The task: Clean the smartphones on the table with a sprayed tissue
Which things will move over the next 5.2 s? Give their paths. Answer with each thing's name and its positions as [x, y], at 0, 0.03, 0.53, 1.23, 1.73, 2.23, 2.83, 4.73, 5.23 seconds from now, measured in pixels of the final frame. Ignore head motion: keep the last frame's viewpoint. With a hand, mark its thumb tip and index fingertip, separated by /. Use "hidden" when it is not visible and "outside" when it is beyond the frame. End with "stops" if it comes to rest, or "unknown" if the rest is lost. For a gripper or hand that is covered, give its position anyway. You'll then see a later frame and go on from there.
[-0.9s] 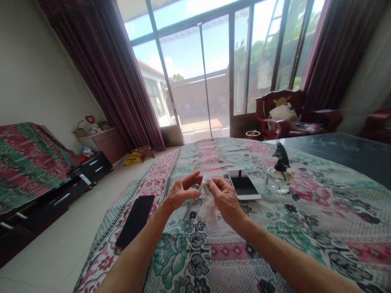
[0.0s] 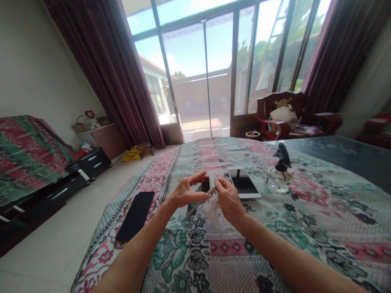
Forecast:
white smartphone: [197, 201] [197, 201] [187, 209] [188, 208] [199, 197] [202, 193] [229, 175] [241, 183] [241, 181]
white tissue: [212, 203] [212, 204] [224, 210] [250, 269] stops
left hand: [206, 196]/[205, 172] [207, 197]/[205, 172] [204, 194]/[193, 175] [184, 191]/[186, 189] [193, 193]/[194, 195] [198, 189]/[197, 185] [222, 171]/[222, 169] [236, 180]/[236, 183] [234, 180]/[235, 181]
right hand: [211, 179]/[210, 182] [211, 178]/[210, 182] [210, 185]/[213, 190] [200, 209]/[204, 215] [206, 193]/[210, 197] [209, 192]/[211, 194] [233, 170]/[237, 174] [245, 177]/[247, 179] [243, 177]/[246, 179]

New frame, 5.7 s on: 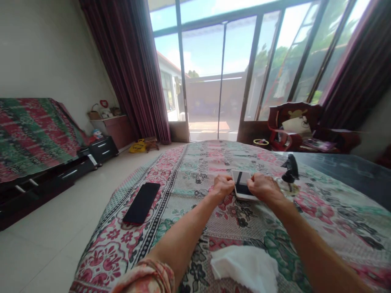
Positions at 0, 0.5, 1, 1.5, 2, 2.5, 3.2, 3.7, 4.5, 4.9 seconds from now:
dark blue smartphone: [142, 203] [142, 203] [147, 197] [149, 195] [151, 195] [181, 200] [212, 210] stops
left hand: [233, 184]/[237, 185] [174, 184]/[178, 179] [156, 195]/[146, 190] [155, 199]/[146, 187] [156, 199]/[149, 185] [188, 204]/[182, 188] [200, 200]/[203, 192] [202, 198]/[205, 192] [198, 197]/[201, 192] [199, 197]/[202, 192]
right hand: [249, 181]/[252, 182] [213, 203]/[215, 210] [218, 206]/[216, 210] [220, 220]/[218, 222] [221, 225]/[225, 234] [212, 212]/[209, 209] [224, 205]/[222, 202] [227, 206]/[224, 205] [227, 212]/[221, 208] [237, 231]/[227, 227]

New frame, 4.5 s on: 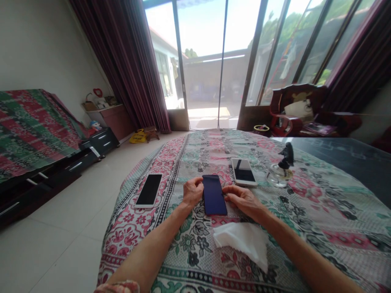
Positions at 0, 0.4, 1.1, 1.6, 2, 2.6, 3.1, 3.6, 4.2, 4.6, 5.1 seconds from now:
white tissue: [244, 240] [244, 240] [236, 247] [219, 199] [214, 202] [209, 191] [207, 179] [207, 195] [206, 188] [208, 191] [206, 176]
right hand: [227, 196]/[222, 193] [236, 212]/[227, 208] [236, 236]/[217, 237] [225, 195]/[217, 190] [215, 201]/[214, 205] [212, 194]/[211, 198] [210, 181]/[209, 185] [211, 199]/[211, 204] [209, 191]/[209, 196] [211, 194]/[210, 199] [209, 177]/[210, 181]

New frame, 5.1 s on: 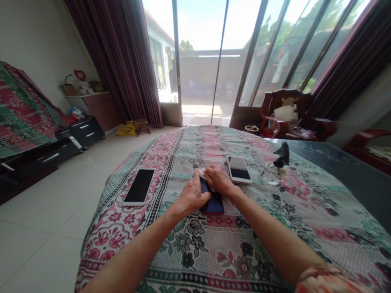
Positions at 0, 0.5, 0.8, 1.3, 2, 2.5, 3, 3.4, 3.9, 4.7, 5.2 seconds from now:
white tissue: [202, 173] [207, 176] [204, 176] [209, 175] [197, 181] [195, 187] [208, 181] [211, 204] [213, 187] [239, 208] [208, 201]
dark blue smartphone: [206, 194] [202, 194] [197, 194] [201, 188] [206, 187] [206, 187] [201, 189] [206, 187] [205, 187] [210, 196] [212, 197]
right hand: [206, 174]/[206, 177] [211, 177]/[210, 179] [206, 180]/[206, 180] [210, 177]/[209, 180] [198, 183]/[198, 188] [197, 190]/[198, 194] [210, 182]/[209, 184] [205, 191]/[204, 196] [214, 188]/[211, 189] [229, 193]/[230, 199] [211, 204]/[211, 209]

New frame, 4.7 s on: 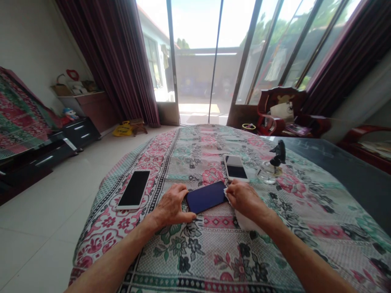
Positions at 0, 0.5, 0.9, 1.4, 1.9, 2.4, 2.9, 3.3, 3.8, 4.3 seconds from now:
white tissue: [235, 208] [205, 202] [222, 195] [216, 187] [217, 186] [218, 193] [212, 196] [209, 190] [205, 199] [194, 195]
right hand: [226, 193]/[227, 199] [207, 205]/[208, 210] [222, 193]/[225, 202] [218, 190]/[214, 193] [220, 189]/[217, 193] [219, 198]/[214, 199] [214, 200]/[209, 200] [210, 192]/[208, 195] [207, 209]/[202, 207] [197, 204]/[193, 205]

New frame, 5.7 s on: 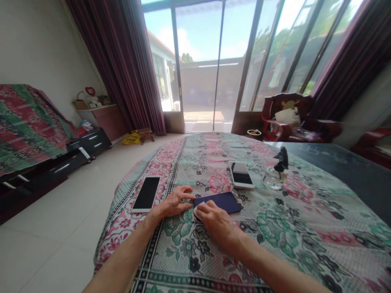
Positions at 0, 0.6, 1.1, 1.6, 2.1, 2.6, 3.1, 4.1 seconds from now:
white tissue: [198, 210] [199, 214] [197, 212] [225, 202] [203, 203] [231, 197] [201, 202] [198, 210]
left hand: [190, 206]/[196, 200] [190, 204]/[197, 202] [191, 204]/[197, 202] [204, 229]/[203, 202] [202, 226]/[202, 202] [203, 226]/[202, 201] [202, 226]/[201, 201] [198, 227]/[198, 203]
right hand: [201, 216]/[198, 219] [202, 227]/[199, 228] [202, 217]/[197, 219] [227, 207]/[221, 205] [205, 212]/[203, 208] [233, 200]/[231, 203] [206, 214]/[203, 210] [202, 218]/[201, 221]

